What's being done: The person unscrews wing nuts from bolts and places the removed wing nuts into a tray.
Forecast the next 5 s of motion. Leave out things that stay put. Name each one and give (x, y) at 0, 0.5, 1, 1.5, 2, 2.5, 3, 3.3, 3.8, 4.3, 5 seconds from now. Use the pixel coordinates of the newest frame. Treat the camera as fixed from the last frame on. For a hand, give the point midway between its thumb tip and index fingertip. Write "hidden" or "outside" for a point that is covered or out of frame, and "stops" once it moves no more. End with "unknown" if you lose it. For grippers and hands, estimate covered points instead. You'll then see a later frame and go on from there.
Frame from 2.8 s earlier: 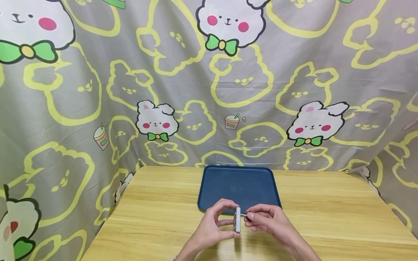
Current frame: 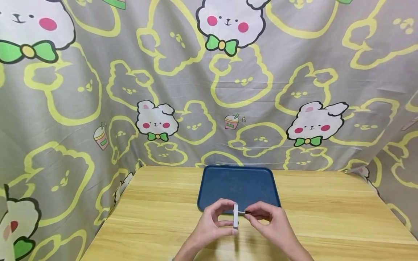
right hand: (246, 216) (245, 219) (244, 216) (247, 212) (246, 214) (244, 220) (245, 215) (249, 206) (247, 215) (245, 217) (245, 219)

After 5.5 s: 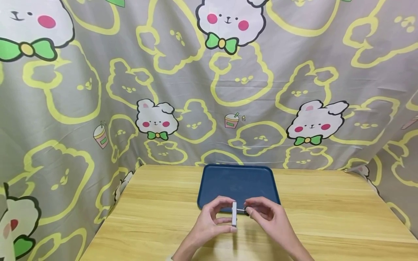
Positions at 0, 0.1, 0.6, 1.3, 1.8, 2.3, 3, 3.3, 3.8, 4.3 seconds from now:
right hand: (247, 208) (247, 208) (247, 214) (245, 216) (245, 219) (244, 213) (248, 216) stops

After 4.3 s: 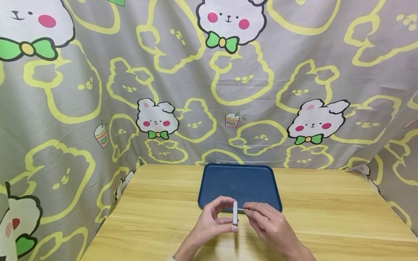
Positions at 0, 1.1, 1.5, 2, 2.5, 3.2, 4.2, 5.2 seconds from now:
right hand: (247, 216) (249, 214) (248, 215) (246, 217) (245, 215) (249, 213) (245, 216) (249, 207)

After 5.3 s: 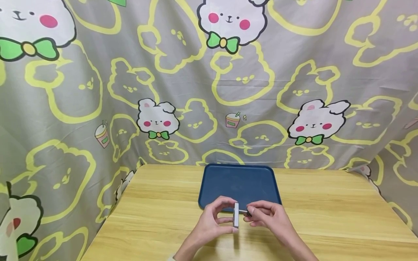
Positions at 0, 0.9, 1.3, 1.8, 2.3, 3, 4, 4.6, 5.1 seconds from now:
right hand: (248, 210) (247, 216) (247, 219) (249, 207) (248, 213) (247, 215) (247, 209) (248, 212) (248, 214)

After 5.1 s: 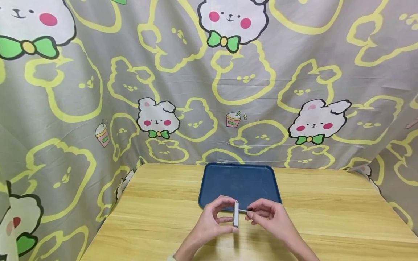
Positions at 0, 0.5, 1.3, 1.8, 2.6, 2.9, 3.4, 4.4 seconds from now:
right hand: (249, 214) (247, 217) (251, 205) (249, 214) (246, 216) (246, 217) (254, 203) (250, 214)

